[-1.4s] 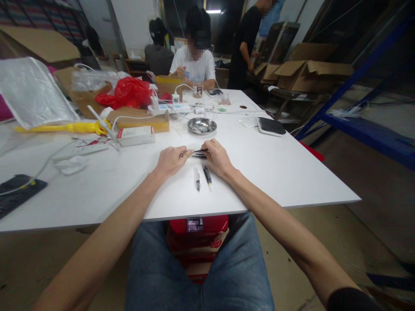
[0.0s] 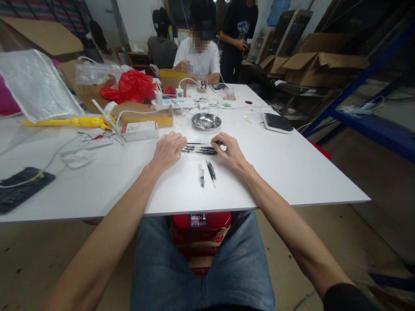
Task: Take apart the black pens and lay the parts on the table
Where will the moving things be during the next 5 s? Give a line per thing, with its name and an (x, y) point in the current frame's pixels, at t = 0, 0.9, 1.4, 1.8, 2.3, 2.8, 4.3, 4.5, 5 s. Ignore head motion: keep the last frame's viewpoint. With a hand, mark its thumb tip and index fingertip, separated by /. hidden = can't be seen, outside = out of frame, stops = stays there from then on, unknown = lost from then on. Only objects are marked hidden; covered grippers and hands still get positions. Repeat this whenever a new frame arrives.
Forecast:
black pen grip section: (217, 144) (213, 158) (214, 159) (220, 151) (223, 166) (216, 169) stops
left hand: (186, 144)/(185, 149) (185, 146)/(184, 151) (185, 147)/(185, 151) (186, 148)/(186, 152) (190, 150)/(189, 154) (192, 149)/(190, 155) (196, 158)/(196, 160) (195, 154)/(196, 156) (193, 150)/(193, 153)
right hand: (212, 144)/(211, 147) (202, 167)/(202, 168) (204, 168)/(203, 169) (214, 156)/(211, 158) (217, 159)/(213, 162) (206, 149)/(208, 153) (206, 165)/(203, 165) (206, 161)/(200, 160) (183, 269)/(174, 264)

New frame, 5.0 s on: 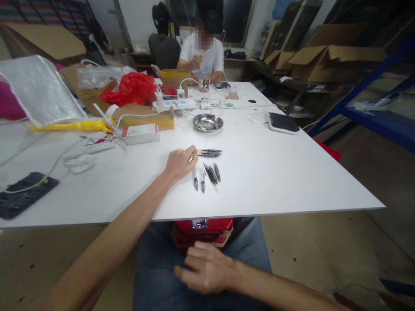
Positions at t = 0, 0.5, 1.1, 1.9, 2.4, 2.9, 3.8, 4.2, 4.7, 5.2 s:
black pen: (209, 151) (209, 151) (203, 150) (201, 150) (205, 144) (202, 145) (198, 148) stops
left hand: (194, 153)/(195, 156) (193, 153)/(194, 155) (191, 151)/(196, 148) (199, 157)/(200, 153) (201, 144)/(201, 146) (194, 150)/(197, 151) (191, 151)/(194, 152) stops
right hand: (183, 277)/(175, 271) (217, 225)/(208, 217) (212, 146)/(209, 147) (203, 151)/(203, 153) (208, 142)/(206, 149) (202, 145)/(203, 152) (198, 149)/(196, 152) (200, 151)/(196, 151) (200, 151)/(199, 154) (206, 154)/(196, 149)

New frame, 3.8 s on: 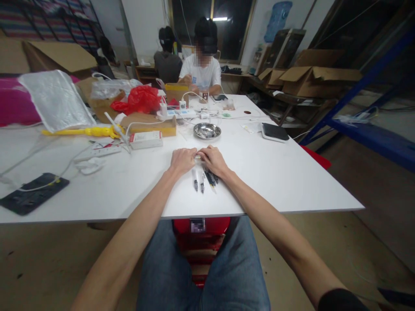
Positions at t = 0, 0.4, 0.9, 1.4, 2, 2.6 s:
right hand: (198, 154)/(196, 157) (200, 156)/(196, 156) (200, 156)/(199, 159) (205, 159)/(197, 154) (205, 155)/(201, 156) (214, 150)/(212, 151)

